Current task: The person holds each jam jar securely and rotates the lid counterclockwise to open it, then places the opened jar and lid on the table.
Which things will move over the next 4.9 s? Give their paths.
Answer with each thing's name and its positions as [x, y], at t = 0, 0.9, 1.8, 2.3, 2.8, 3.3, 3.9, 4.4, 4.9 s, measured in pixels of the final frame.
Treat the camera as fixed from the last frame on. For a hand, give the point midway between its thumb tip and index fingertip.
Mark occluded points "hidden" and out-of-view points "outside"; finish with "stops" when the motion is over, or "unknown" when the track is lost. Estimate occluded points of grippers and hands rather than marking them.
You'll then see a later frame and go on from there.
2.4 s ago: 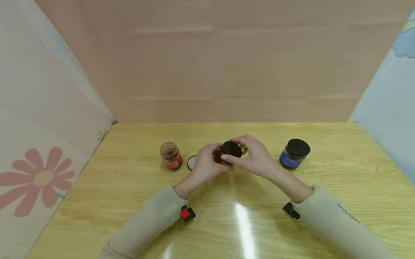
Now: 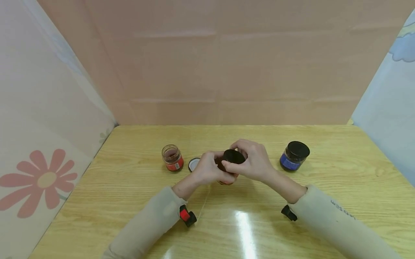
black lid with white lining: [233, 157] [233, 155] [233, 154] [234, 156] [235, 157] [233, 152] [235, 156] [239, 159] [234, 172]
left hand: [240, 172] [237, 170] [237, 167] [238, 171] [240, 170] [239, 164] [243, 169] [247, 170] [246, 186]
right hand: [230, 159] [229, 156] [228, 157] [229, 159] [227, 158] [231, 153] [234, 157] [236, 160] [231, 176]

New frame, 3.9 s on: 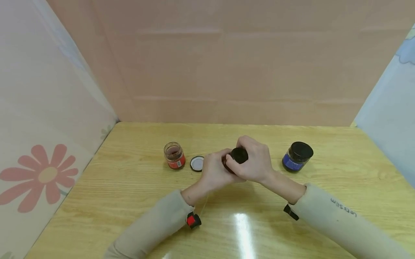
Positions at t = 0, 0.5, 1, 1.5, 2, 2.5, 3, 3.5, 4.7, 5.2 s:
dark red jam jar with red-orange label: [231, 162] [233, 164] [230, 172] [229, 164] [231, 161] [230, 162] [230, 162] [229, 161] [229, 160] [227, 157]
black lid with white lining: [239, 155] [243, 159] [238, 171] [238, 160] [238, 155] [238, 158] [238, 158] [238, 157] [240, 157] [245, 152]
left hand: [246, 169] [250, 169] [248, 185] [244, 172] [242, 168] [242, 167] [242, 164] [241, 163] [240, 163] [239, 159]
right hand: [237, 157] [239, 159] [234, 175] [229, 161] [235, 161] [235, 161] [237, 162] [237, 160] [239, 159] [245, 153]

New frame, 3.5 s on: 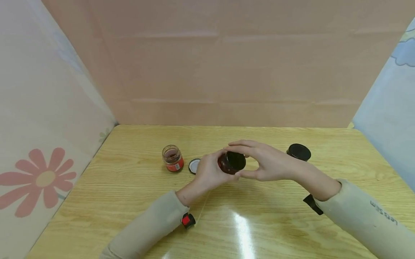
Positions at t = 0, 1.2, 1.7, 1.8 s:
black lid with white lining: [236, 160] [237, 159] [242, 154] hidden
right hand: [235, 162] [237, 161] [243, 155] unknown

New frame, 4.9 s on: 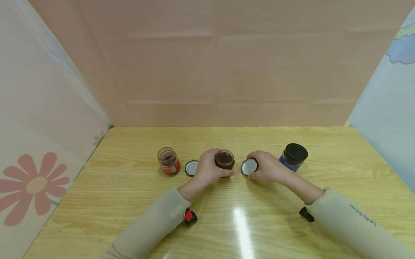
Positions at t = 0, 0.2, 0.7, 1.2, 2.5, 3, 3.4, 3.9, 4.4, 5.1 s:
left hand: [234, 164] [234, 165] [234, 165] [234, 165] [233, 164] [235, 162] [237, 160] [241, 160] [251, 160] [264, 160]
right hand: [252, 169] [253, 170] [253, 172] [252, 173] [250, 172] [251, 172] [253, 170] [257, 166] [263, 160] [274, 150]

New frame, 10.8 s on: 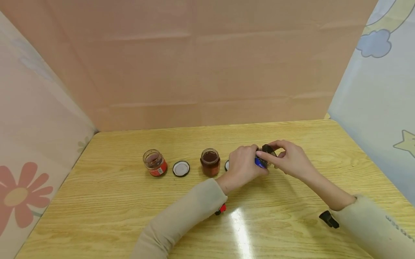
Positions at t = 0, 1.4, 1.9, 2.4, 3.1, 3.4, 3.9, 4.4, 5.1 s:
black jar lid: [269, 152] [274, 155] [274, 155] [277, 161] [272, 150] [270, 151] stops
left hand: [269, 165] [276, 167] [277, 169] unknown
right hand: [268, 151] [271, 155] [271, 156] [270, 160] [273, 147] [271, 153] [272, 154] stops

